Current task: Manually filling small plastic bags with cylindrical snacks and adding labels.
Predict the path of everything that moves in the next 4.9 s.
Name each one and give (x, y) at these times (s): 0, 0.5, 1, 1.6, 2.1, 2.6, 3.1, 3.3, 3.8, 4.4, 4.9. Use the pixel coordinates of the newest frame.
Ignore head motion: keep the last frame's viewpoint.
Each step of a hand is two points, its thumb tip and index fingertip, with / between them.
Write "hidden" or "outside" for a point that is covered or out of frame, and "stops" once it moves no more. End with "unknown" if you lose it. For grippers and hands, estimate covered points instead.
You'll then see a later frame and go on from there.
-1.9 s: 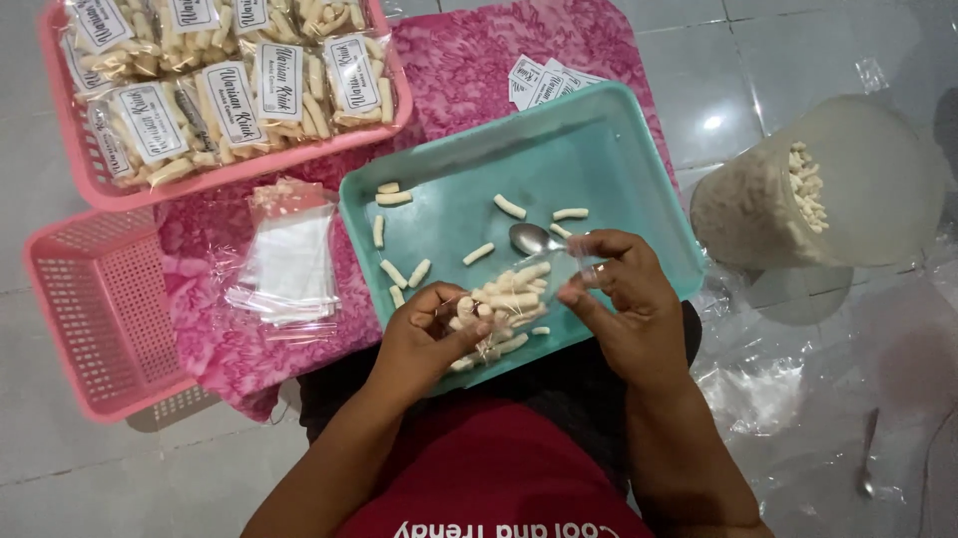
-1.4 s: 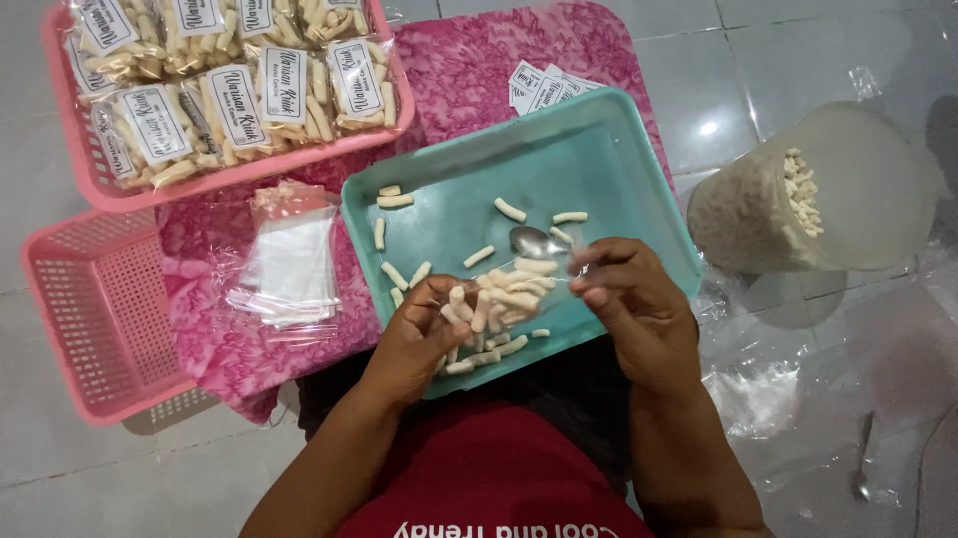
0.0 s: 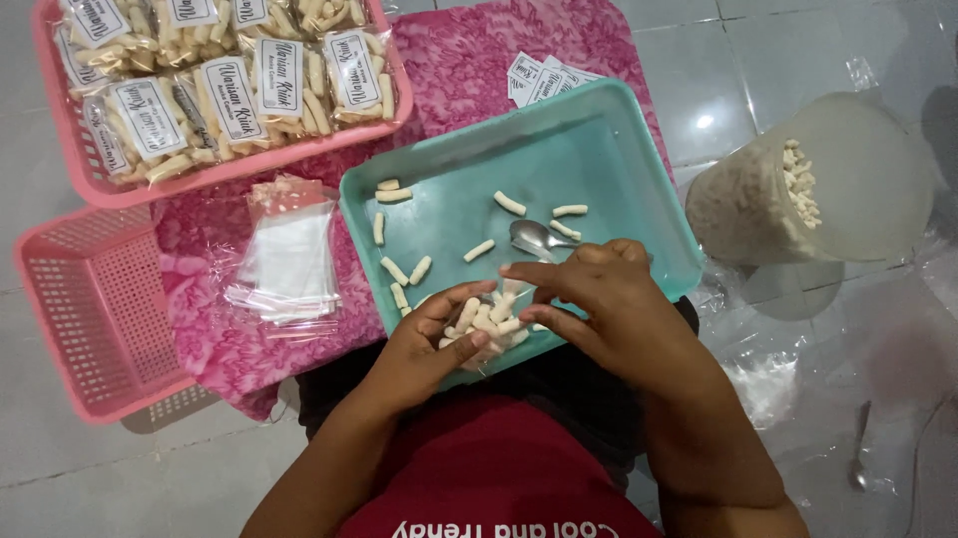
clear bag filled with snacks: (488, 318) (484, 320) (466, 316) (477, 324) (474, 340) (448, 347) (337, 389) (318, 406) (291, 434) (384, 349) (416, 314)
left hand: (485, 338)/(486, 282) (480, 332)/(483, 308) (464, 314)/(472, 296) (470, 332)/(477, 300) (469, 320)/(475, 304) (441, 339)/(440, 325) (344, 372)/(352, 356) (320, 379)/(330, 361) (298, 387)/(341, 363) (359, 393)/(373, 330) (395, 345)/(397, 308)
right hand: (525, 312)/(507, 266) (514, 320)/(497, 276) (501, 301)/(498, 270) (505, 312)/(508, 305) (494, 328)/(497, 327) (462, 345)/(467, 280) (355, 355)/(348, 292) (333, 363)/(329, 327) (323, 356)/(283, 297) (401, 300)/(399, 239) (603, 103)/(603, 71)

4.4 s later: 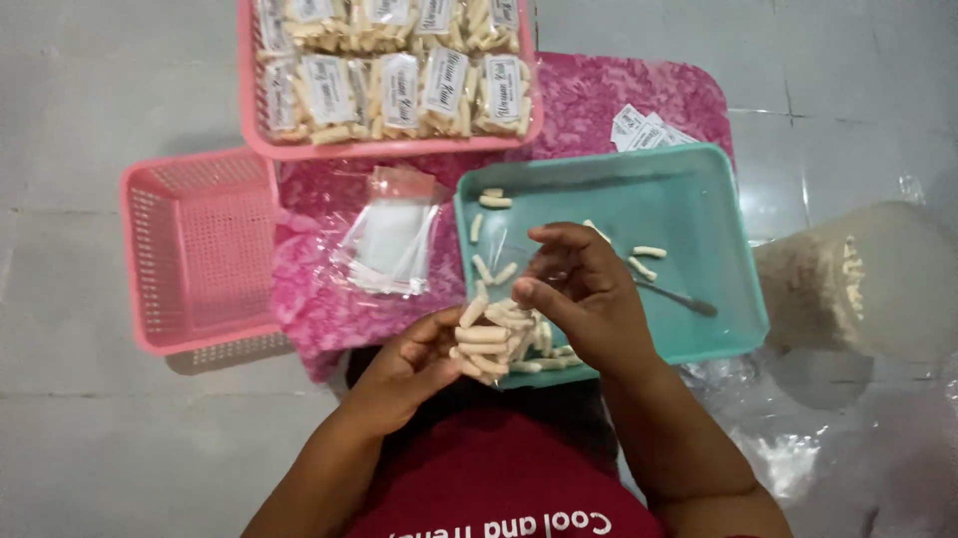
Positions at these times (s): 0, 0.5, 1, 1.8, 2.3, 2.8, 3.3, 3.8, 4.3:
clear bag filled with snacks: (491, 329) (499, 308) (466, 313) (483, 314) (485, 313) (473, 309) (563, 349) (533, 329) (512, 315)
white printed paper label: hidden hidden hidden (666, 114) (690, 111) (690, 145) (589, 300) (600, 315) (644, 236)
left hand: (457, 365)/(473, 312) (478, 332)/(481, 299) (444, 338)/(448, 304) (464, 335)/(471, 305) (466, 335)/(471, 302) (457, 332)/(462, 297) (535, 365)/(552, 318) (510, 351)/(517, 313) (490, 345)/(491, 304)
right hand: (523, 287)/(534, 233) (737, 158)/(741, 131) (664, 149)/(677, 121) (685, 124)/(682, 105) (706, 94)/(702, 88) (712, 110)/(710, 90) (606, 297)/(597, 267) (614, 331)/(602, 319) (671, 250)/(666, 235)

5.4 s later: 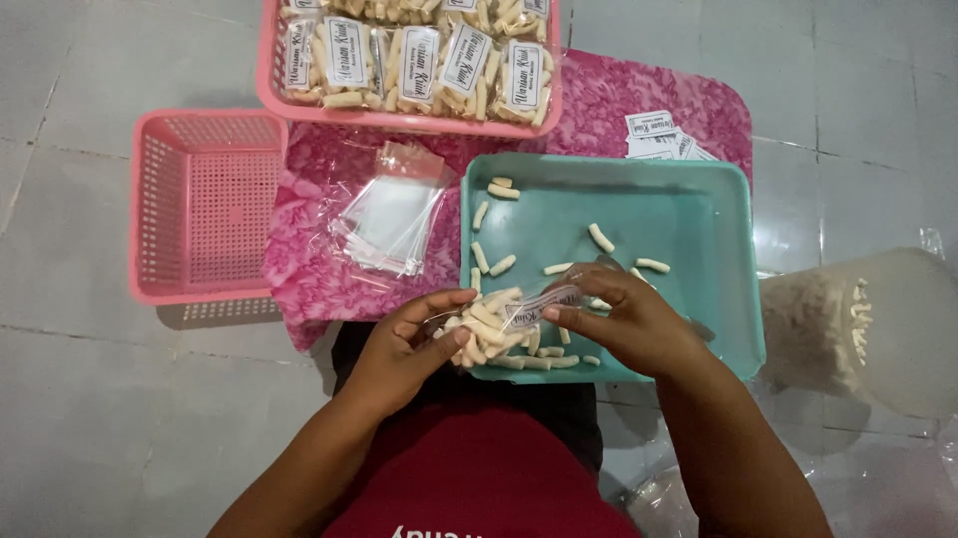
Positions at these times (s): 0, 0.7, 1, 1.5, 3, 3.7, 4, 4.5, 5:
clear bag filled with snacks: (491, 324) (491, 325) (494, 322) (496, 324) (492, 316) (490, 325) (480, 315) (511, 322) (506, 357)
white printed paper label: (539, 306) (533, 326) (531, 316) (524, 322) (505, 324) (497, 338) (479, 323) (513, 340) (508, 372)
left hand: (467, 335)/(470, 291) (471, 333)/(472, 296) (470, 332)/(472, 297) (473, 333)/(474, 294) (480, 341)/(477, 293) (495, 347)/(484, 300) (473, 328)/(466, 294) (484, 353)/(470, 291) (486, 345)/(485, 331)
right hand: (552, 315)/(545, 307) (554, 327)/(535, 317) (553, 314)/(538, 303) (551, 311)/(544, 304) (545, 325)/(547, 310) (541, 332)/(532, 321) (608, 310)/(625, 274) (555, 326)/(606, 264) (541, 349)/(583, 275)

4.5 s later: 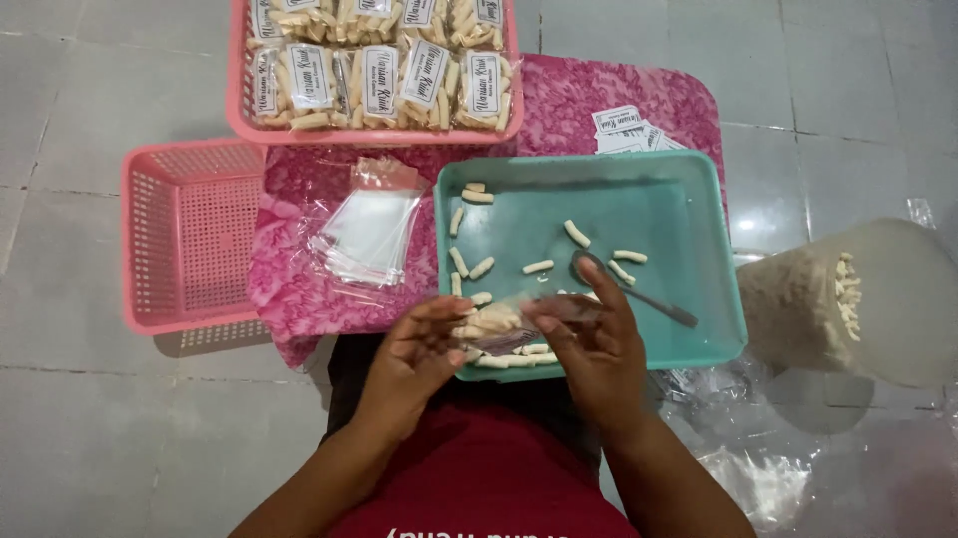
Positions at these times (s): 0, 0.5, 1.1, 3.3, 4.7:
clear bag filled with snacks: (497, 324) (491, 359) (471, 438) (353, 41) (347, 58)
white printed paper label: (500, 342) (494, 374) (480, 445) (345, 36) (349, 50)
left hand: (473, 357)/(457, 297) (474, 348)/(472, 334) (458, 403)/(454, 358) (446, 509)/(440, 446) (478, 342)/(479, 296)
right hand: (539, 325)/(584, 261) (526, 349)/(559, 273) (498, 417)/(488, 402) (363, 39)/(359, 16) (491, 314)/(476, 289)

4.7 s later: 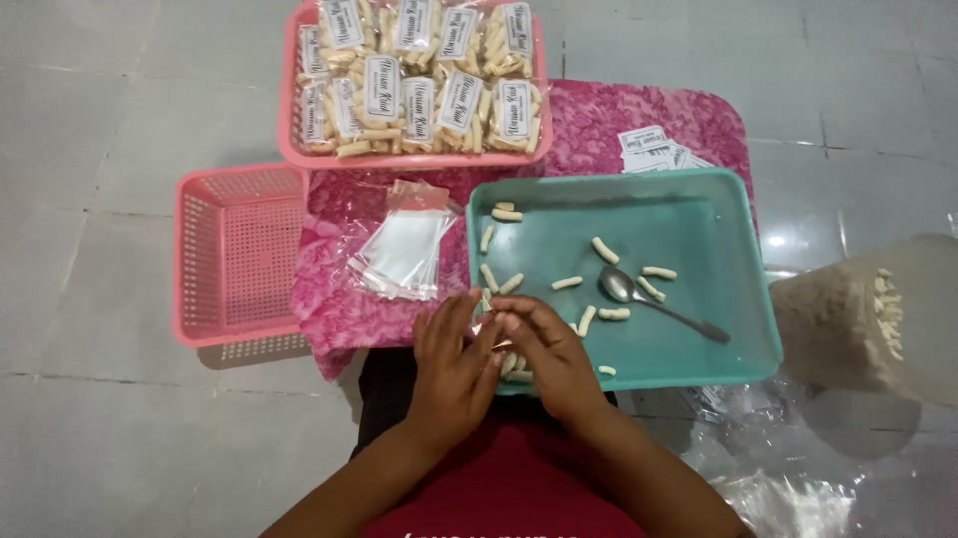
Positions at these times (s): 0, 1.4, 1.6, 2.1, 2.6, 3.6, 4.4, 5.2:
empty clear plastic bag: (482, 321) (477, 335) (470, 343) (450, 340) (457, 339) (452, 337) (457, 373) (384, 334)
translucent plastic snack tub: (876, 321) (876, 321) (876, 321) (876, 321) (876, 321) (876, 321) (876, 321) (902, 318)
left hand: (499, 354)/(500, 310) (485, 348)/(485, 340) (472, 340)/(478, 332) (439, 320)/(433, 326) (438, 321)/(435, 330) (440, 322)/(436, 335) (419, 322)/(423, 299) (345, 309)/(350, 292)
right hand: (511, 327)/(497, 303) (513, 351)/(497, 342) (517, 353)/(505, 343) (524, 350)/(511, 344) (530, 360)/(507, 353) (528, 368)/(499, 351) (581, 378)/(572, 353) (851, 378)/(865, 362)

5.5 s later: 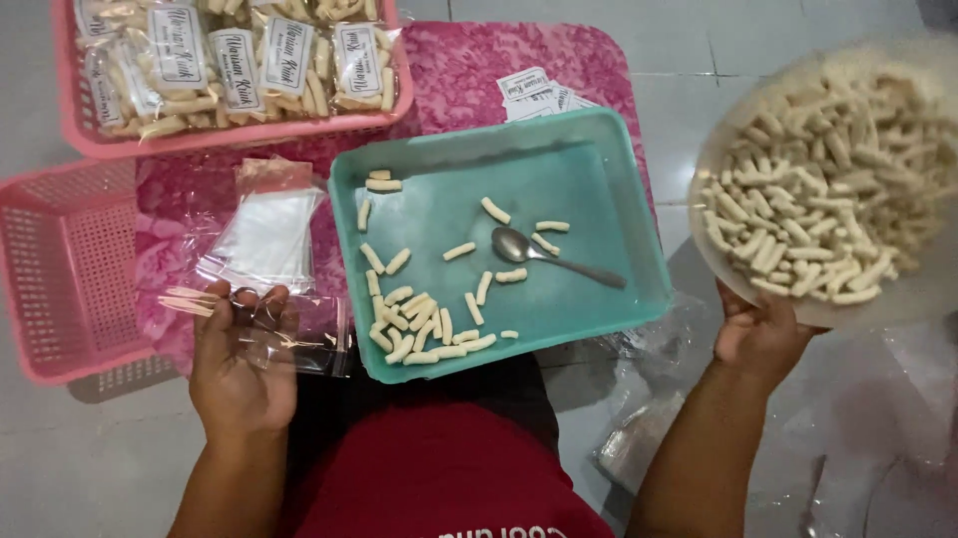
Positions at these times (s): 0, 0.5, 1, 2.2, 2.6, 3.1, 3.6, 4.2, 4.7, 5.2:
empty clear plastic bag: (272, 329) (415, 332) hidden (489, 278) (472, 266) (469, 270) (481, 291) (448, 396) (312, 340) (357, 302)
translucent plastic snack tub: (835, 182) (800, 133) (770, 121) (743, 110) (754, 109) (779, 107) (830, 84) (821, 206) (780, 244) (769, 256)
metal spoon: (548, 260) (548, 260) (534, 249) hidden hidden hidden (450, 259) (441, 314) stops
left hand: (221, 307)/(221, 286) (440, 335)/(436, 317) (588, 275)/(593, 279) (485, 279)/(493, 271) (468, 263)/(472, 257) (467, 267)/(474, 254) (477, 298)/(481, 284) (446, 377)/(460, 360) (359, 336)/(339, 309) (305, 265)/(330, 233)
right hand: (761, 298)/(840, 281) (709, 262)/(805, 246) (691, 251)/(780, 220) (653, 255)/(735, 244) (671, 234)/(754, 240) (689, 242)/(785, 235) (771, 227)/(812, 185) (792, 277)/(773, 272) (780, 291)/(756, 289) (548, 351)/(555, 306)

